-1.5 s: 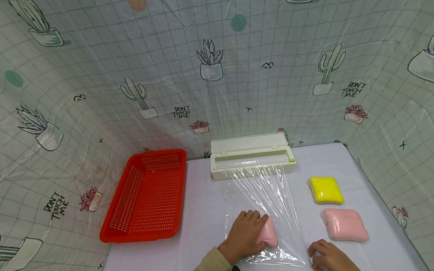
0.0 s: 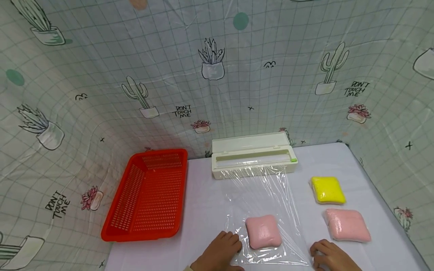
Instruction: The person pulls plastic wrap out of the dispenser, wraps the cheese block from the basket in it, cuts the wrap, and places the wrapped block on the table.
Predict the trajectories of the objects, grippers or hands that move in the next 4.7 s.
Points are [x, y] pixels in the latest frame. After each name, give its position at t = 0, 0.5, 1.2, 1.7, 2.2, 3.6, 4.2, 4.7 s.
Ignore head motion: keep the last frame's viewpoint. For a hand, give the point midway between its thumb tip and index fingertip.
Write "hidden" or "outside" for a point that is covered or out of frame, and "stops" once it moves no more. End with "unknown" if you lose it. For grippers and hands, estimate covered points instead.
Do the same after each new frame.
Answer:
small pink cheese block: [263, 232] [263, 232] [263, 232] [263, 232] [262, 229] [261, 219] [259, 209] [256, 204]
clear plastic wrap sheet: [266, 218] [265, 218] [262, 212] [262, 212] [261, 210] [260, 203] [258, 197] [257, 195]
left hand: [243, 257] [237, 255] [235, 236] [237, 233] [260, 239] [256, 218] [256, 211] [252, 202]
right hand: [315, 268] [313, 262] [304, 233] [300, 230] [272, 236] [269, 222] [267, 205] [263, 202]

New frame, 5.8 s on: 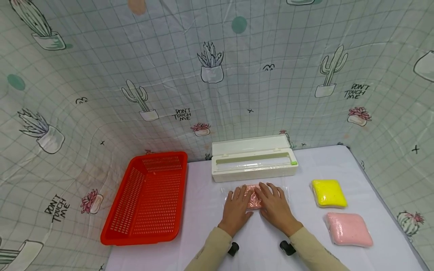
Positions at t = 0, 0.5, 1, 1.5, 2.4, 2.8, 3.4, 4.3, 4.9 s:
left hand: [253, 200] [251, 194] [252, 193] [251, 192] [260, 185] [267, 182] [280, 171] [290, 164] [287, 165]
right hand: [260, 196] [258, 192] [256, 192] [282, 169] [290, 164] stops

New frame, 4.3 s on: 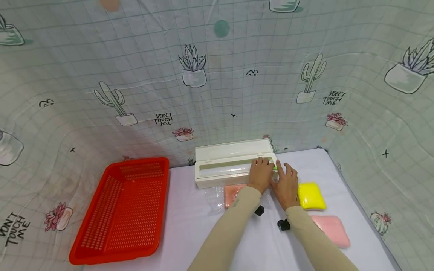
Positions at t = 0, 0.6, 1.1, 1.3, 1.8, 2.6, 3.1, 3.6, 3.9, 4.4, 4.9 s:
green sliding cutter: [275, 169] [275, 170] [269, 169] [268, 169] [257, 170] [241, 172] [240, 171] [238, 172] [226, 173] [217, 175] [216, 175]
left hand: [273, 168] [270, 168] [266, 169] [265, 168] [253, 168] [241, 171] [238, 171] [237, 171] [227, 172] [217, 174] [220, 174]

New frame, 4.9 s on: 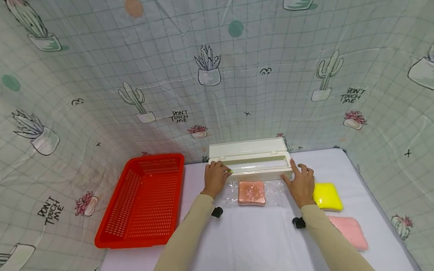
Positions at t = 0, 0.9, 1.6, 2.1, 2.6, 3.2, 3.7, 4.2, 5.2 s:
small pink cheese block: [252, 193] [252, 193] [252, 193] [252, 193] [252, 193] [252, 193] [251, 193] [251, 199] [248, 207]
clear plastic wrap sheet: [254, 193] [254, 193] [254, 193] [253, 193] [253, 194] [253, 192] [252, 193] [251, 199] [248, 210]
green sliding cutter: [229, 172] [213, 173] stops
left hand: [233, 171] [214, 173] [227, 173] [226, 186] [225, 192] [225, 190] [250, 193] [248, 198] [247, 218]
right hand: [287, 167] [288, 167] [286, 170] [284, 187] [285, 193] [284, 191] [257, 195] [256, 204] [260, 219]

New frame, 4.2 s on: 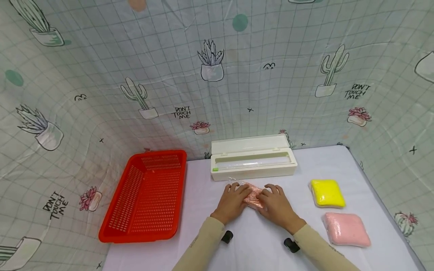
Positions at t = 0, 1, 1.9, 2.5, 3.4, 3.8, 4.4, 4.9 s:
small pink cheese block: [253, 196] [251, 204] [251, 205] [251, 205] [250, 206] [251, 206] [251, 215] [252, 215]
clear plastic wrap sheet: [253, 196] [250, 206] [249, 200] [249, 200] [249, 201] [249, 202] [250, 210] [252, 209]
left hand: [251, 194] [250, 215] [249, 210] [249, 203] [251, 212] [250, 214] [251, 219] [243, 195]
right hand: [258, 201] [262, 216] [263, 208] [260, 205] [257, 211] [257, 212] [258, 220] [257, 188]

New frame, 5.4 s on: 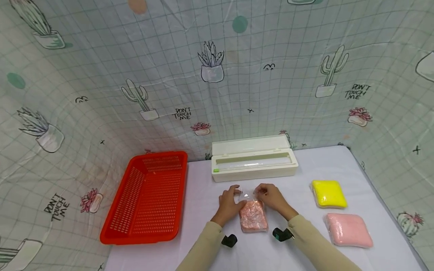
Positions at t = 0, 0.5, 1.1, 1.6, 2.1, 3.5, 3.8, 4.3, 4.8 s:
small pink cheese block: [253, 216] [254, 219] [253, 219] [253, 219] [255, 219] [254, 216] [254, 216] [261, 211] [277, 197]
clear plastic wrap sheet: [252, 212] [254, 217] [253, 218] [253, 219] [254, 219] [254, 216] [254, 216] [261, 211] [277, 197]
left hand: [245, 193] [248, 209] [249, 216] [249, 217] [252, 219] [240, 210] [244, 214] [253, 211] [270, 195]
right hand: [257, 194] [260, 207] [259, 215] [259, 216] [259, 211] [263, 204] [260, 213] [267, 209] [286, 196]

